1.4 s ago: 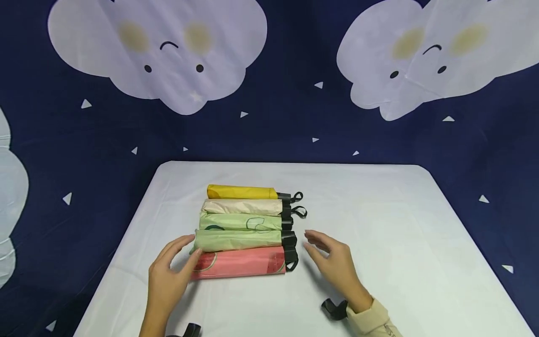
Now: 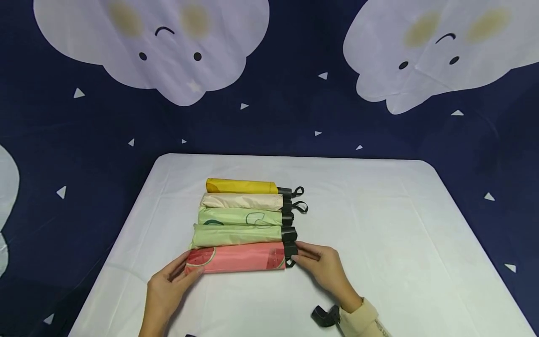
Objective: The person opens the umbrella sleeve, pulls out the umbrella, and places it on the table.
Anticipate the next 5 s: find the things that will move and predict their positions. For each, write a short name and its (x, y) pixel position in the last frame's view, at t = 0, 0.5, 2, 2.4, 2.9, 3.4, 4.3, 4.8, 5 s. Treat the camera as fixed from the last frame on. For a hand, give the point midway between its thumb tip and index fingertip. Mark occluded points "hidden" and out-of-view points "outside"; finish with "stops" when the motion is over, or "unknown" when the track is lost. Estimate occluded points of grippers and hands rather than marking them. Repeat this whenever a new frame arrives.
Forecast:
pink watermelon umbrella sleeve: (237, 257) (237, 259) (285, 245) (278, 244) (266, 243) (236, 247) (216, 271) (226, 274) (230, 277)
pink and black folding umbrella: (291, 253) (292, 252) (352, 245) (349, 244) (343, 245) (331, 246) (353, 271) stops
left hand: (196, 260) (196, 263) (250, 244) (241, 243) (226, 242) (196, 247) (184, 269) (196, 271) (199, 274)
right hand: (294, 251) (296, 251) (341, 247) (339, 244) (351, 243) (368, 246) (399, 275) (395, 273) (396, 271)

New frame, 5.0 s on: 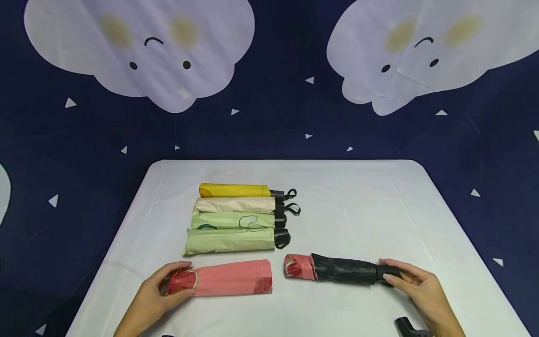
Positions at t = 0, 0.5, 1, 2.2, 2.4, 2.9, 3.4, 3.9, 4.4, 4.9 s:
green avocado umbrella sleeve: (230, 241) (230, 241) (230, 241) (230, 238) (229, 238) (231, 235) (264, 254) (272, 266) (262, 256) (243, 252)
green and black folding umbrella: (282, 238) (282, 238) (282, 238) (282, 236) (281, 236) (289, 234) (334, 250) (340, 261) (335, 253) (328, 250)
left hand: (193, 278) (181, 249) (187, 231) (195, 238) (194, 238) (192, 232) (217, 254) (231, 269) (221, 259) (200, 252)
right hand: (387, 269) (377, 240) (297, 226) (285, 235) (285, 234) (295, 230) (334, 250) (338, 264) (341, 250) (359, 248)

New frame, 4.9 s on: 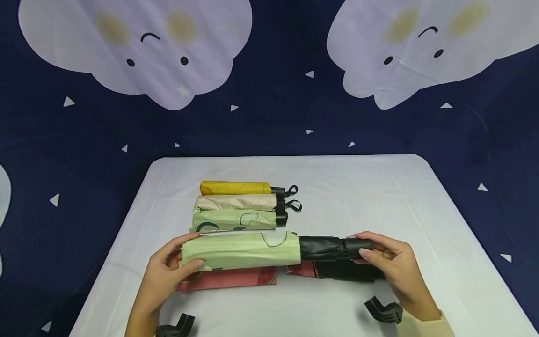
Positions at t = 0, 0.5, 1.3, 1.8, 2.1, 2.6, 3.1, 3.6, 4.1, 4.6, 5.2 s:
green avocado umbrella sleeve: (241, 251) (229, 247) (216, 239) (221, 244) (223, 245) (226, 245) stops
green and black folding umbrella: (328, 248) (329, 244) (337, 237) (334, 241) (333, 242) (331, 242) (335, 243) stops
left hand: (200, 250) (188, 246) (180, 241) (187, 241) (192, 242) (195, 243) (193, 240) (179, 227) (193, 218) stops
right hand: (360, 245) (374, 241) (390, 239) (383, 242) (380, 243) (379, 243) (380, 240) (373, 213) (286, 215) stops

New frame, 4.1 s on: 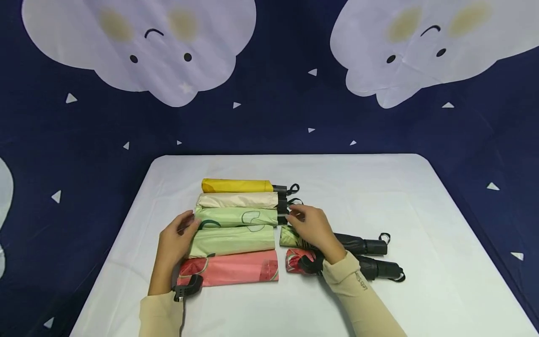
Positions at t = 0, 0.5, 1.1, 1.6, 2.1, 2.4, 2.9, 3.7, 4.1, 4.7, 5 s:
green avocado umbrella sleeve: (236, 217) (235, 216) (236, 216) (236, 216) (234, 216) (232, 214) (229, 214) (236, 218) (258, 235) (272, 260) (274, 261)
green and black folding umbrella: (282, 218) (282, 217) (282, 216) (282, 215) (280, 215) (280, 214) (279, 213) (296, 218) (323, 239) (338, 264) (340, 265)
left hand: (195, 215) (199, 216) (199, 216) (200, 217) (198, 217) (195, 216) (191, 214) (192, 217) (213, 233) (227, 264) (228, 264)
right hand: (287, 213) (286, 213) (285, 214) (286, 215) (284, 215) (283, 214) (283, 214) (294, 217) (317, 239) (332, 265) (332, 265)

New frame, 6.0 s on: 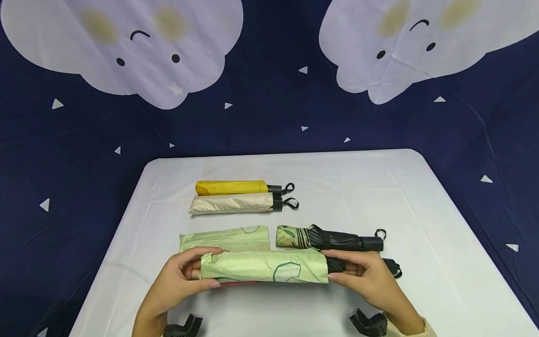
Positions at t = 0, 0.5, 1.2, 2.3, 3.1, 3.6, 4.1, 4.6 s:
green avocado umbrella sleeve: (264, 267) (263, 265) (263, 257) (247, 252) (236, 246) (231, 244) (219, 227) (212, 218)
green and black folding umbrella: (336, 265) (336, 264) (338, 257) (331, 250) (335, 242) (336, 241) (352, 227) (350, 212)
left hand: (218, 268) (218, 268) (217, 260) (203, 254) (193, 246) (188, 244) (178, 232) (175, 222)
right hand: (328, 266) (329, 267) (335, 258) (351, 250) (374, 243) (385, 242) (403, 233) (399, 215)

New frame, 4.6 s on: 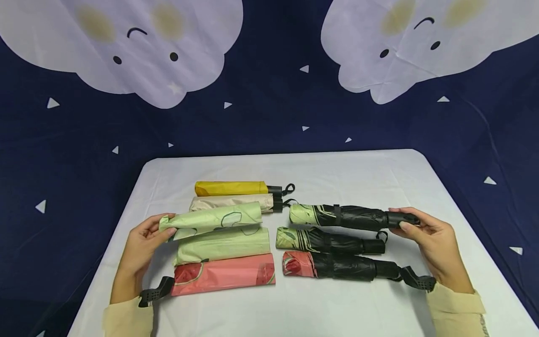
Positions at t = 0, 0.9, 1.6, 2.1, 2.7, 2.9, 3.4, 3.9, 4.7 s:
green avocado umbrella sleeve: (211, 220) (228, 224) stops
green and black folding umbrella: (353, 217) (333, 218) (330, 220) (324, 224) stops
left hand: (174, 224) (194, 226) (199, 224) (188, 222) (173, 205) (181, 202) (189, 201) (193, 204) (195, 198)
right hand: (402, 218) (378, 220) (372, 224) (379, 224) (353, 205) (314, 202) (282, 201) stops

